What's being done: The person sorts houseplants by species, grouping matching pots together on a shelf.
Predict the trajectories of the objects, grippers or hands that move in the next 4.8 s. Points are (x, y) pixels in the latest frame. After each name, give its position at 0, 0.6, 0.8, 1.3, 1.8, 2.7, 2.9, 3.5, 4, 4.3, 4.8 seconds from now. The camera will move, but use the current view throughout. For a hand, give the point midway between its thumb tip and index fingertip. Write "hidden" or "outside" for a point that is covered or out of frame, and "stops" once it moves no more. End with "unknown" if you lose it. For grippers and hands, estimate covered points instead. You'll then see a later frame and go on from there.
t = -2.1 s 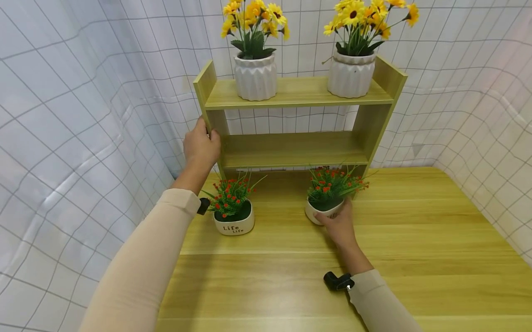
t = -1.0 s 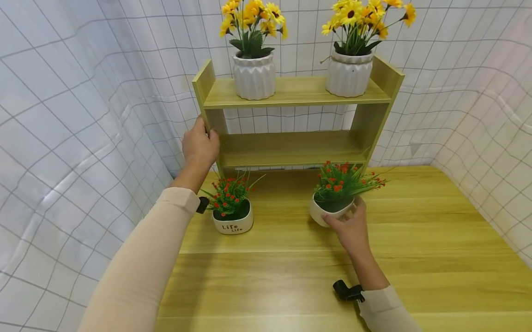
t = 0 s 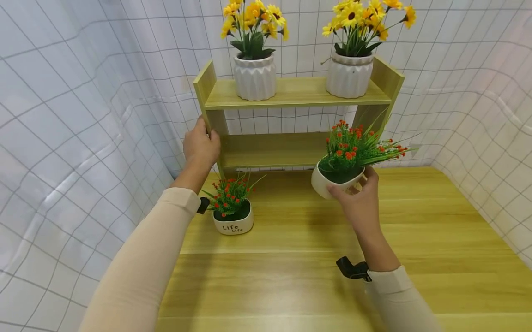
small red-flowered plant in white oval pot: (340, 171) (338, 150) (337, 147) (335, 144) (333, 137) (330, 132) stops
right hand: (338, 172) (335, 150) (335, 147) (333, 144) (331, 138) (327, 132) (330, 133) (312, 161) (290, 181) (276, 189) (259, 200)

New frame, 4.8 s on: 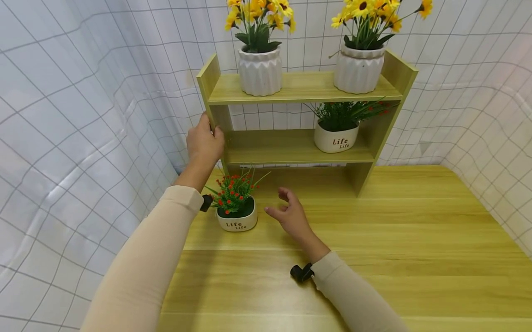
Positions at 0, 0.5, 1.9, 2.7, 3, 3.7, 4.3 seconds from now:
small red-flowered plant in white oval pot: (236, 208) (236, 208) (236, 209) (242, 209) (252, 205) (270, 187) (272, 162)
right hand: (263, 198) (252, 202) (237, 208) (244, 207) (253, 204) (272, 187) (276, 163)

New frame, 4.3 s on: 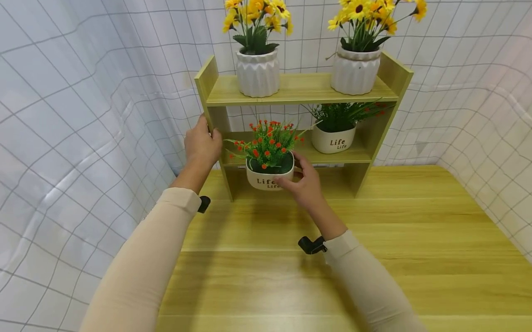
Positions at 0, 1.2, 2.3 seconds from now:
small red-flowered plant in white oval pot: (270, 163) (263, 142) (261, 135)
right hand: (274, 164) (266, 139) (266, 133)

